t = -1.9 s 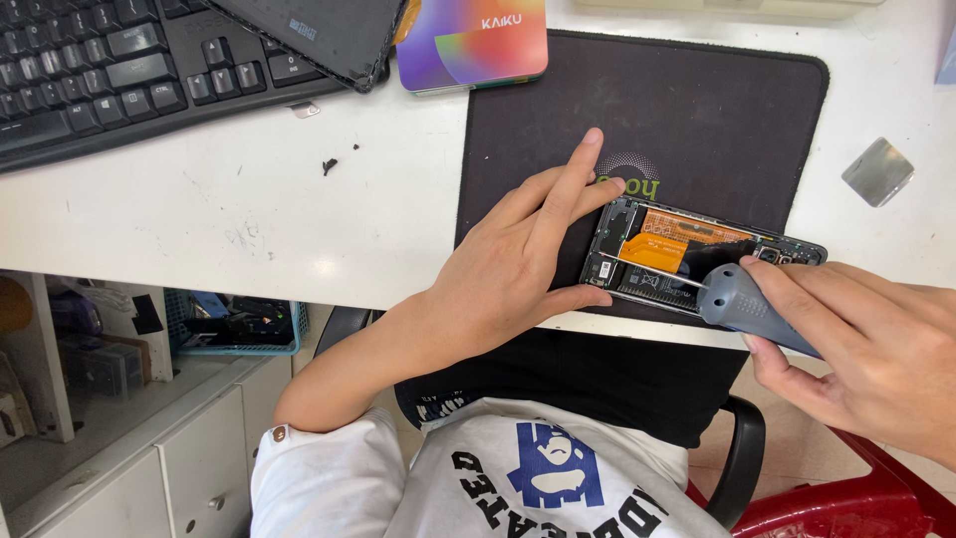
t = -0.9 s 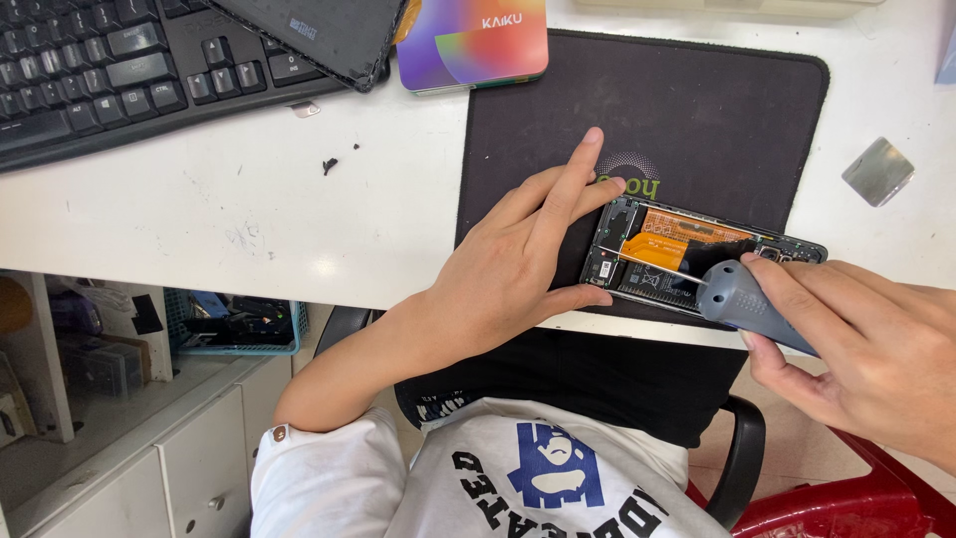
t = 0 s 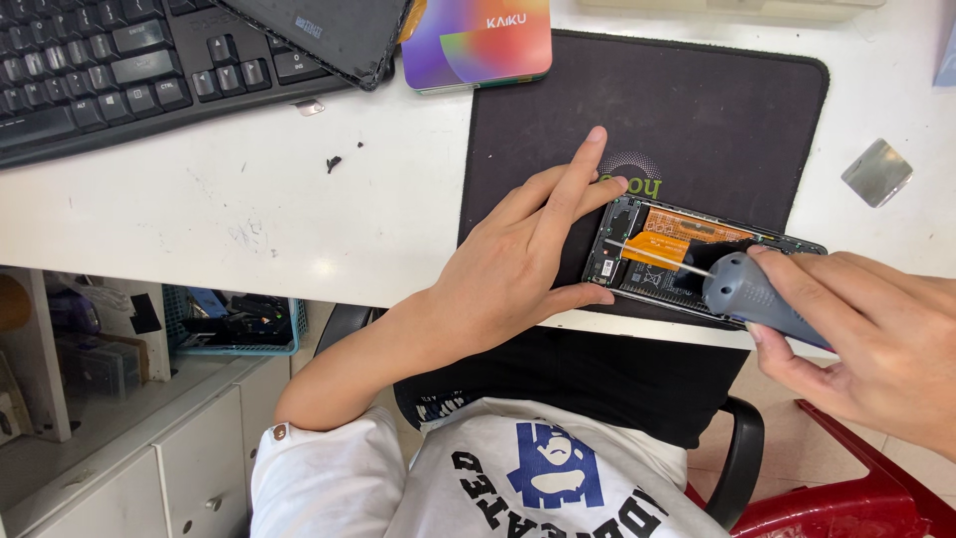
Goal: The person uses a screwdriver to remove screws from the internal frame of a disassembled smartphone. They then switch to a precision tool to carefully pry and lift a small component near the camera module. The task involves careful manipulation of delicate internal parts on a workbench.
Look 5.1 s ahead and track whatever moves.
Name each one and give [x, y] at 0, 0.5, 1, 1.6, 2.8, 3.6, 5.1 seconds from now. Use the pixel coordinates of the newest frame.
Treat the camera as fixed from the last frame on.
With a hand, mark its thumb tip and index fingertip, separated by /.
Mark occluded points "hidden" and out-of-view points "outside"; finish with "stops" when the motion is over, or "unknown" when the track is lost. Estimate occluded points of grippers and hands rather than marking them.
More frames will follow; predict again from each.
gray electric screwdriver: [760, 297] [772, 300] [776, 345] [796, 332] [762, 291] [742, 295] [735, 316]
left hand: [611, 311]/[595, 138] [611, 314]/[596, 137] [654, 289]/[661, 290] [301, 164]/[341, 198] [601, 304]/[633, 175] [601, 291]/[620, 162] [602, 284]/[616, 160]
right hand: [767, 325]/[767, 258] [777, 324]/[775, 256] [769, 364]/[774, 296] [789, 354]/[809, 294] [765, 313]/[765, 244] [750, 321]/[746, 254] [742, 351]/[729, 275]

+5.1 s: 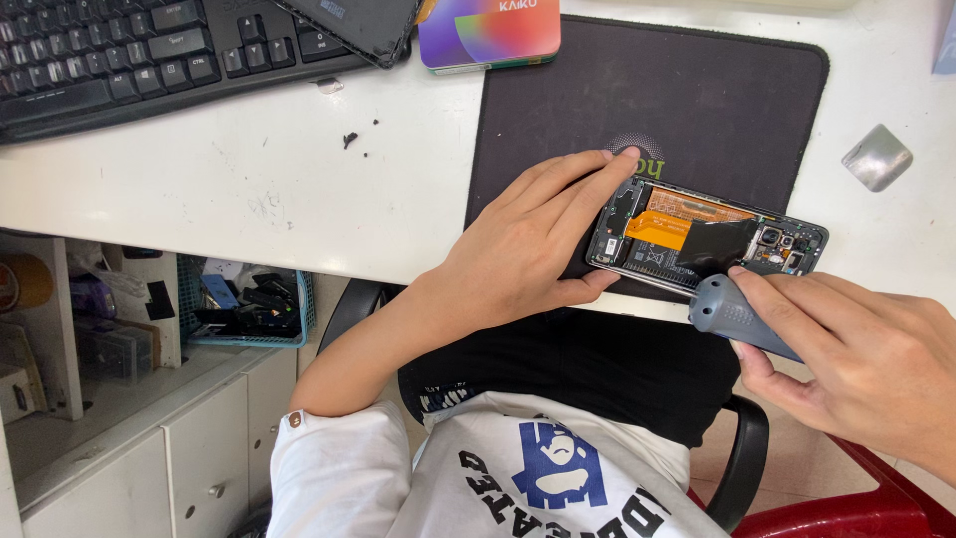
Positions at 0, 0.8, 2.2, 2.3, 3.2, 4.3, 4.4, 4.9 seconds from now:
gray electric screwdriver: [742, 317] [752, 316] [765, 350] [763, 359] [827, 331] [898, 353] [890, 356] [866, 334]
opened smartphone with orange flex cable: [705, 239] [708, 242] [704, 241] [704, 241] [704, 241] [706, 204] [709, 205] [667, 243]
left hand: [612, 280]/[629, 157] [609, 280]/[636, 168] [587, 298]/[597, 284] [558, 290]/[563, 280] [471, 241]/[456, 189] [627, 235]/[739, 116] [639, 232]/[739, 102] [603, 304]/[618, 182]
right hand: [749, 352]/[737, 277] [753, 349]/[753, 278] [755, 376]/[755, 300] [774, 387]/[769, 313] [814, 350]/[823, 279] [868, 365]/[895, 305] [868, 367]/[892, 307] [847, 345]/[884, 297]

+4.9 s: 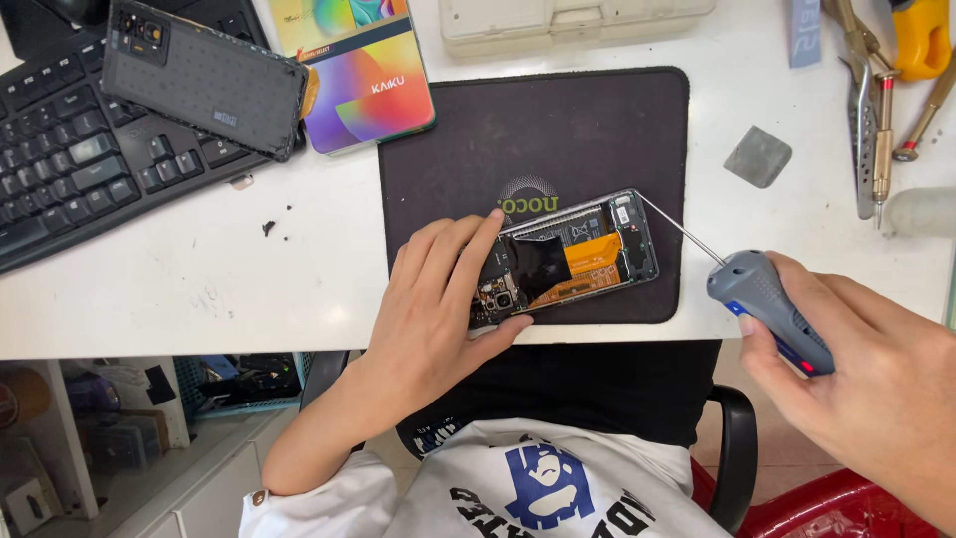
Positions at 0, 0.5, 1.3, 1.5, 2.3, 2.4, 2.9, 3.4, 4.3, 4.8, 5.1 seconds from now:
gray electric screwdriver: [768, 308] [762, 305] [723, 309] [712, 309] [693, 311] [691, 311] [681, 313] [673, 317] [684, 317] [678, 319] [687, 319]
left hand: [519, 323]/[495, 213] [519, 326]/[481, 221] [521, 327]/[482, 224] [520, 327]/[480, 225] [521, 328]/[482, 226] [522, 328]/[483, 225] [520, 325]/[481, 225] [524, 327]/[479, 224] stops
right hand: [753, 321]/[777, 270] [747, 324]/[778, 261] [713, 327]/[732, 268] [701, 332]/[718, 268] [674, 337]/[702, 276] [673, 338]/[699, 277] [672, 343]/[695, 274] [665, 346]/[685, 273] [671, 344]/[692, 275] stops

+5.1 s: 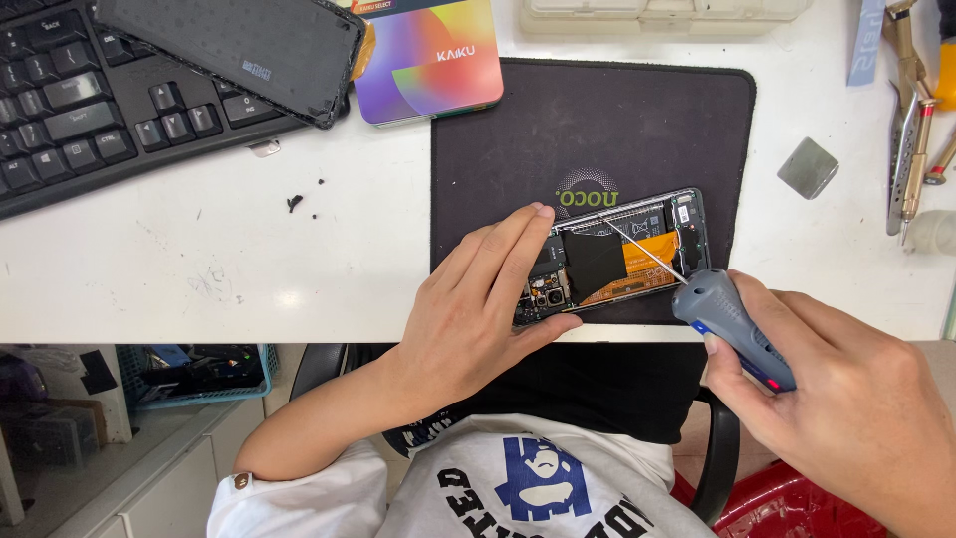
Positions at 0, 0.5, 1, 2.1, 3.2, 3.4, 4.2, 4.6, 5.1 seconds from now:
gray electric screwdriver: [730, 326] [721, 324] [716, 319] [691, 322] [693, 321] [683, 322] [650, 328] [677, 341] [632, 344]
left hand: [573, 326]/[542, 211] [571, 327]/[542, 211] [572, 327]/[543, 212] [575, 327]/[537, 205] [576, 326]/[531, 201] [576, 327]/[531, 200] [574, 327]/[508, 195] [553, 316]/[510, 203] [551, 281]/[565, 280]
right hand: [714, 351]/[735, 287] [705, 349]/[731, 288] [697, 344]/[725, 283] [684, 352]/[706, 282] [675, 347]/[708, 282] [671, 351]/[699, 280] [646, 357]/[661, 283] [670, 360]/[673, 289] [630, 362]/[620, 306]

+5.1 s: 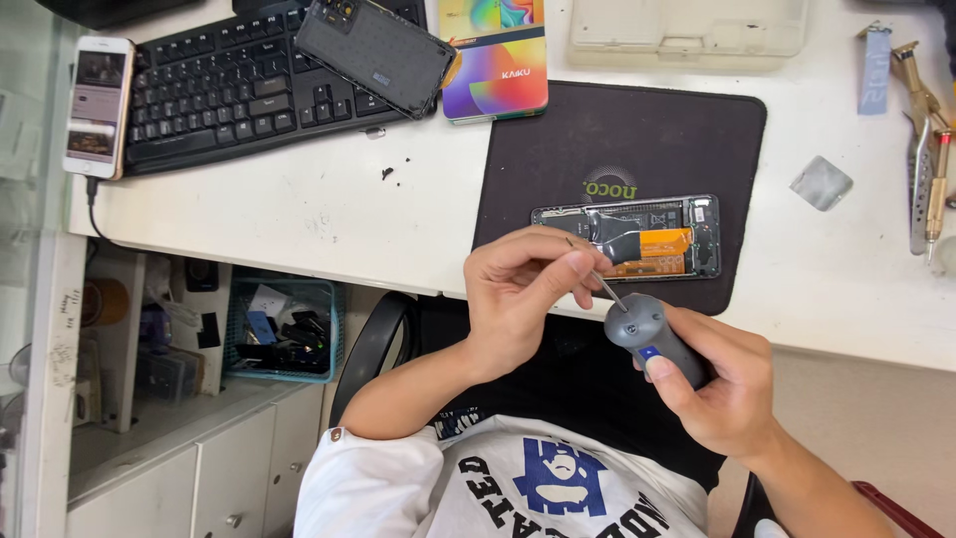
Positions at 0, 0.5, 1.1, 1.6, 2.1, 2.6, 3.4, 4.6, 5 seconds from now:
gray electric screwdriver: [653, 339] [670, 354] [730, 351] [766, 340] [769, 324] [732, 304] [787, 271] [807, 246] [812, 237]
opened smartphone with orange flex cable: [624, 239] [624, 239] [624, 239] [624, 239] [624, 239] [619, 230] [625, 230] [645, 249] [650, 247]
left hand: [579, 262]/[591, 262] [414, 183]/[434, 193] [486, 243]/[512, 224] [364, 173]/[361, 169] [391, 190]/[372, 141] [531, 290]/[535, 181] [536, 286]/[539, 183] [540, 292]/[546, 220] [538, 289]/[544, 215]
right hand: [649, 355]/[645, 304] [661, 362]/[650, 313] [725, 343]/[705, 293] [762, 332]/[742, 293] [759, 321]/[750, 285] [729, 325]/[721, 259] [770, 291]/[787, 227] [775, 264]/[813, 213] [773, 251]/[823, 200]

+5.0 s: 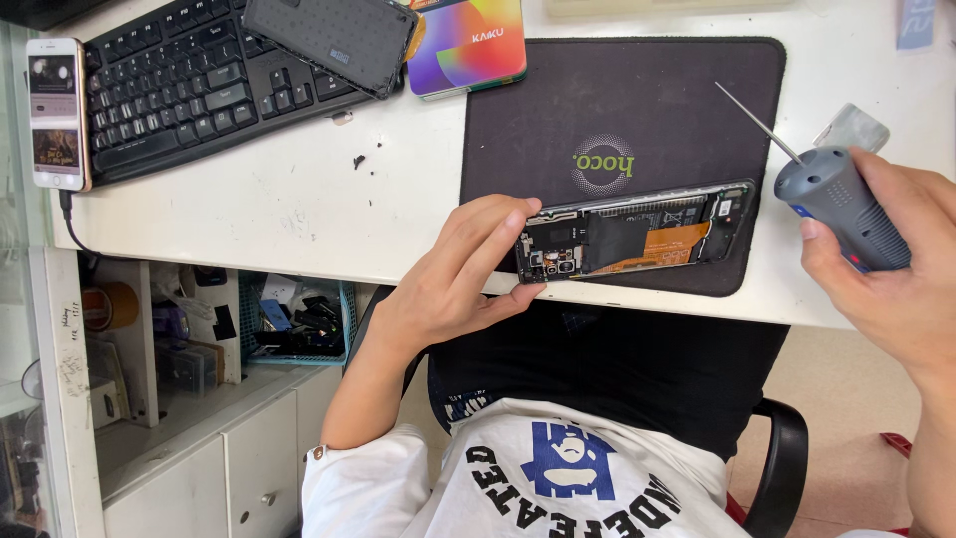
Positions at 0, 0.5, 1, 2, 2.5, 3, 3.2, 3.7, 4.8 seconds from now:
gray electric screwdriver: [838, 206] [819, 188] [831, 177] [849, 133] [846, 94] stops
opened smartphone with orange flex cable: [632, 232] [627, 224] [626, 222] [617, 221] [620, 222] [618, 215] [615, 219] [610, 202] [615, 195]
left hand: [537, 282]/[518, 207] [542, 275]/[524, 175] [539, 277]/[531, 167] [533, 283]/[531, 160] [533, 280]/[533, 162] [532, 274]/[529, 159] [532, 274]/[526, 162] [568, 283]/[561, 215] [591, 269]/[595, 238]
right hand: [805, 225]/[859, 163] [804, 205]/[850, 155] [815, 191]/[867, 146] [802, 147]/[898, 89] [802, 108]/[894, 62] [750, 161]/[795, 89] [642, 287]/[645, 176] [618, 279]/[682, 191] unknown

